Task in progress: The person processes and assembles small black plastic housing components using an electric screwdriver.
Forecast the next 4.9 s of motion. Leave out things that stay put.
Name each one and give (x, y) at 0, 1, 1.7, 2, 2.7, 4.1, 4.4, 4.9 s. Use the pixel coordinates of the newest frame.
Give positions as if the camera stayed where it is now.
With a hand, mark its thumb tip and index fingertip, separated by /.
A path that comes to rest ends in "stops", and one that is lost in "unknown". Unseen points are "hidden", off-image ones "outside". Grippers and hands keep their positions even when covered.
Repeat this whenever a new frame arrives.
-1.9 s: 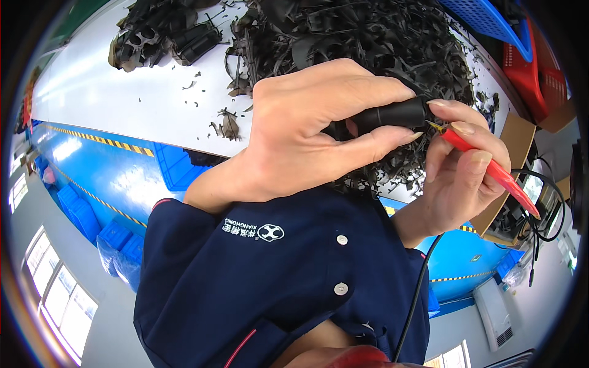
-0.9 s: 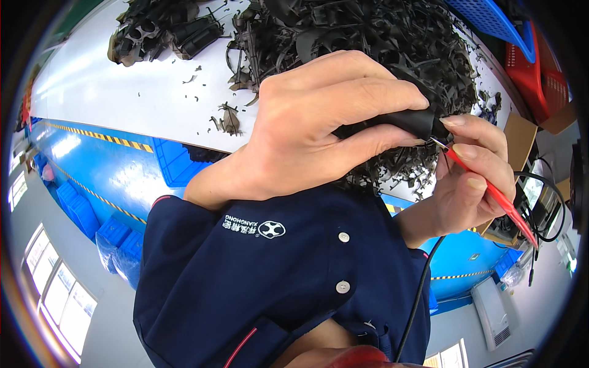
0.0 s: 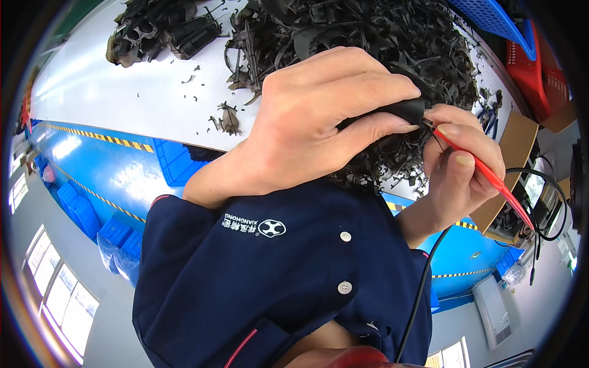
red trimming knife: (483, 171) (469, 182) (505, 183) (489, 180) (434, 222) (504, 186) (495, 176) (479, 162)
black rubber sleeve: (388, 112) (393, 119) (398, 119) (400, 122) (397, 121) (409, 144) (404, 132) (405, 131)
left hand: (386, 119)/(407, 89) (398, 120)/(404, 100) (399, 134)/(409, 89) (399, 134)/(409, 94) (389, 128)/(401, 104) (401, 169)/(414, 113) (385, 149)/(399, 108) (376, 121)/(394, 127)
right hand: (461, 155)/(447, 123) (467, 116)/(462, 102) (512, 196)/(490, 152) (494, 185)/(459, 140) (421, 166)/(431, 133) (515, 203)/(495, 162) (509, 184)/(478, 158) (483, 151)/(452, 137)

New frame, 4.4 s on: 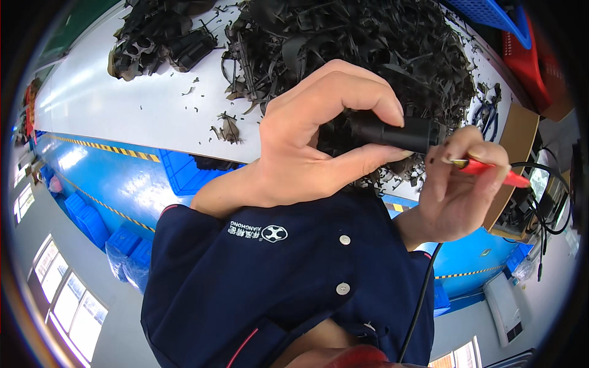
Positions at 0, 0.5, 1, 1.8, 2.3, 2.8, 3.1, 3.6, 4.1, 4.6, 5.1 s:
red trimming knife: (492, 171) (476, 158) (484, 176) (503, 147) (508, 131) (489, 87) (494, 105) (500, 138) (490, 171) (476, 131) (478, 144)
black rubber sleeve: (396, 132) (398, 131) (399, 139) (394, 37) (393, 84) (389, 102) (309, 68) (384, 84) (386, 110) (390, 105) (391, 108)
left hand: (379, 151)/(388, 109) (369, 123)/(383, 128) (372, 135)/(374, 139) (398, 56)/outside (371, 85)/(371, 56) (383, 101)/(378, 79) (270, 81)/(248, 39) (366, 119)/(352, 53) (373, 84)/(378, 46) (385, 127)/(383, 71) (388, 122)/(386, 78)
right hand: (509, 179)/(474, 154) (479, 147)/(446, 135) (453, 117)/(455, 109) (499, 146)/(465, 124) (517, 134)/(480, 132) (491, 89)/(488, 96) (503, 107)/(495, 86) (438, 91)/(450, 86) (435, 170)/(426, 133) (484, 123)/(446, 113) (480, 128)/(441, 109)

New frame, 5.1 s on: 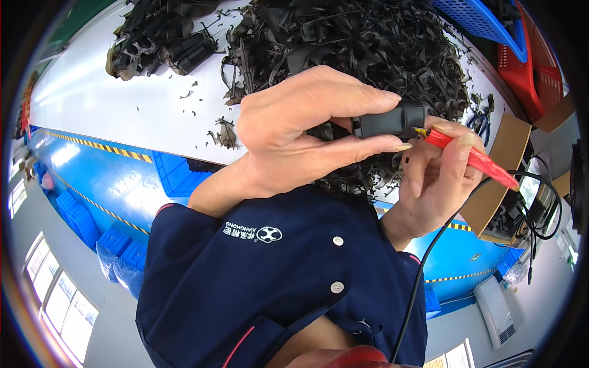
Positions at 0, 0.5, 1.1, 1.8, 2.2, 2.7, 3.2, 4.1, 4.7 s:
red trimming knife: (469, 156) (468, 146) (465, 151) (443, 138) (510, 153) (478, 86) (479, 91) (508, 109) (542, 167)
black rubber sleeve: (388, 121) (391, 111) (404, 114) hidden hidden hidden hidden hidden hidden
left hand: (384, 135)/(386, 94) (374, 125)/(389, 100) (376, 129)/(390, 106) unknown
right hand: (472, 142)/(436, 123) (476, 137)/(443, 128) (426, 101)/(433, 96) (426, 90)/(432, 87) (504, 116)/(496, 107) (455, 57)/(442, 49) (441, 54)/(430, 50) (478, 63)/(461, 55) (516, 148)/(513, 123)

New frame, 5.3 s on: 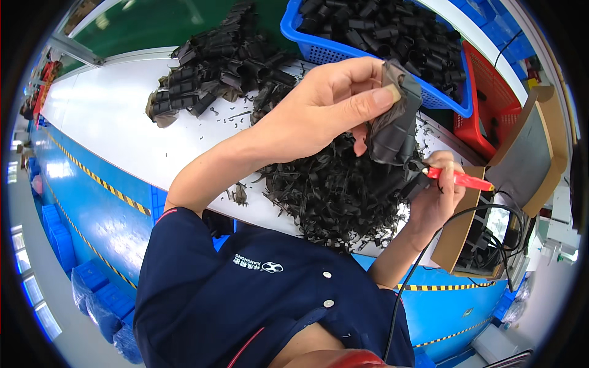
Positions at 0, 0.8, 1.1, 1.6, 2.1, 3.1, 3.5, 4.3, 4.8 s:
red trimming knife: (458, 178) hidden hidden hidden (472, 207) (427, 183) (413, 185) (413, 209) (402, 170)
strip of molded black rubber parts: (398, 129) (468, 168) (454, 149) (435, 103) (411, 116) (365, 143) (356, 150) (387, 172) hidden
left hand: (392, 94)/(406, 86) (410, 213)/(441, 178) (387, 172)/(420, 130) (340, 83)/(342, 66) (360, 170)/(376, 176) (368, 163)/(363, 140) (366, 167)/(361, 143) (371, 197)/(368, 180) (354, 201)/(367, 159)
right hand: (448, 168)/(434, 166) (562, 194)/(559, 131) (569, 207)/(573, 162) (570, 217)/(572, 194) (449, 185)/(441, 181) (423, 179)/(405, 164) (405, 176)/(393, 156) (397, 156)/(408, 154) (383, 147)/(388, 147)

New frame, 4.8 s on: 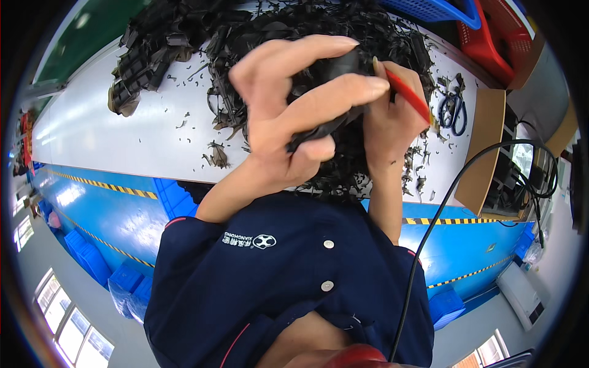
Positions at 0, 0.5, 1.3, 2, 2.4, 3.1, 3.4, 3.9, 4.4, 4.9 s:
red trimming knife: (407, 94) (415, 88) (463, 117) (442, 89) (472, 123) (455, 113) (465, 111) (461, 107) (462, 105) (421, 114)
black rubber sleeve: (336, 74) (276, 66) (344, 84) (372, 87) (368, 68) (370, 80) (397, 77) (390, 72) (362, 69) (373, 72)
left hand: (330, 148)/(351, 81) (235, 120)/(293, 13) (370, 133)/(364, 56) (382, 103)/(378, 70) (352, 59)/(355, 38) (370, 101)/(363, 63) (330, 56)/(341, 56) (316, 69)/(325, 54) (348, 81)/(360, 52) (348, 82)/(359, 56)
right hand: (376, 67)/(383, 65) (387, 69)/(388, 69) (435, 71)/(428, 65) (451, 82)/(416, 73) (484, 123)/(453, 101) (464, 105)/(429, 88) (467, 100)/(440, 87) (456, 91)/(431, 80) (466, 92)/(435, 82) (379, 120)/(373, 106)

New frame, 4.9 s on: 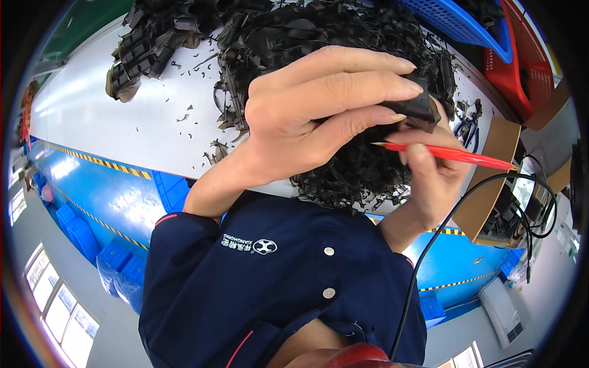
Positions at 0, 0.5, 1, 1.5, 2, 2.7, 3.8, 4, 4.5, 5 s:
red trimming knife: (446, 154) (489, 141) (470, 154) (459, 180) (441, 108) (475, 179) (449, 127) (474, 151) (469, 155) (466, 167)
black rubber sleeve: (410, 101) (392, 104) (406, 112) (387, 73) stops
black rubber sleeve: hidden hidden hidden hidden (406, 151) (395, 128) (397, 152) (391, 130) stops
left hand: (381, 108)/(402, 85) (380, 105)/(396, 79) (382, 121)/(403, 91) (380, 116)/(400, 104) (374, 145)/(395, 101) (389, 144)/(398, 106) (393, 160)/(404, 109) (381, 139)/(394, 90) (369, 142)/(387, 104) (371, 139)/(395, 112)
right hand: (403, 151)/(399, 134) (486, 121)/(466, 109) (477, 147)/(444, 127) (417, 116)/(427, 111) (406, 81)/(410, 85) (483, 172)/(448, 142) (403, 91)/(407, 90) (454, 109)/(438, 100) (480, 147)/(446, 141) (474, 155)/(436, 136)

